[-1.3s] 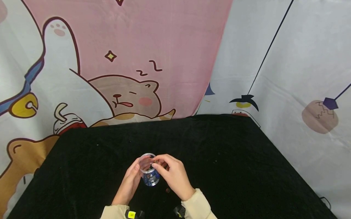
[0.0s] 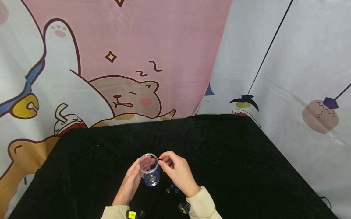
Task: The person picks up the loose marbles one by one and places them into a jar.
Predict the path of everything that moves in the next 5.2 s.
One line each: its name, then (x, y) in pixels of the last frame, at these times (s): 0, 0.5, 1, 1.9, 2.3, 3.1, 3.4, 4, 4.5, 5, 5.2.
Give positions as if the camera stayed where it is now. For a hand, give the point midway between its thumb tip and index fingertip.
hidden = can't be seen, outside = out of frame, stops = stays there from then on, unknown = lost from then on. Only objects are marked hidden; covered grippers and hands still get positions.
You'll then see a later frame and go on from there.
amber glass marble: (168, 190) (168, 190) (168, 190) (168, 190) (167, 190) (166, 186) (165, 183) (161, 174) (160, 165) (159, 160) (158, 161)
right hand: (163, 160) (165, 163) (166, 170) (169, 187) (169, 191) (169, 188) (168, 184) (164, 175) (163, 166) (162, 162) (161, 162)

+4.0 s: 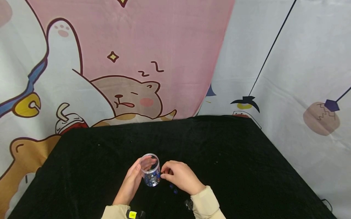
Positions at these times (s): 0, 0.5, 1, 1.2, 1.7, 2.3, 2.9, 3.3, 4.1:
amber glass marble: (162, 174) (161, 165) (161, 160) (159, 160) (157, 160) (152, 162) hidden hidden (158, 180)
right hand: (165, 175) (164, 166) (163, 162) (163, 162) (161, 161) (157, 164) (156, 164) (156, 164) (159, 162)

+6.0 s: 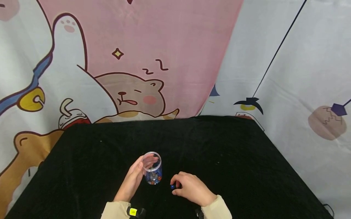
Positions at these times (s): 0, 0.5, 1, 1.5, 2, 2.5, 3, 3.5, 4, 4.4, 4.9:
blue glass marble: (177, 189) (177, 187) (177, 183) (174, 179) (172, 172) (170, 165) (163, 162) (155, 161) (155, 161) hidden hidden
right hand: (175, 190) (176, 191) (177, 185) (178, 180) (175, 173) (173, 167) (166, 162) (159, 161) stops

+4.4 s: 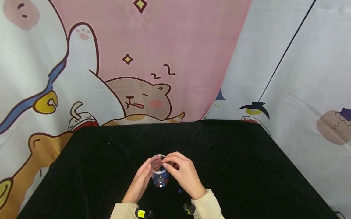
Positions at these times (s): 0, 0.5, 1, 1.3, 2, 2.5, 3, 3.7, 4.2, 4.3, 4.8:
right hand: (167, 163) (167, 164) (171, 164) (175, 169) (176, 183) (178, 193) (181, 193) (182, 194) (183, 192) (184, 192) (184, 187)

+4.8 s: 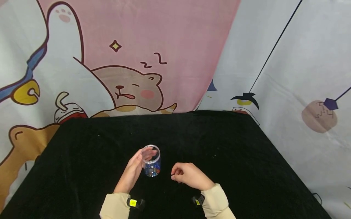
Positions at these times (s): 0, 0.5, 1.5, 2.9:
blue glass marble: (172, 176) (173, 172) (169, 152) (154, 154)
right hand: (176, 177) (176, 174) (172, 152) (157, 155)

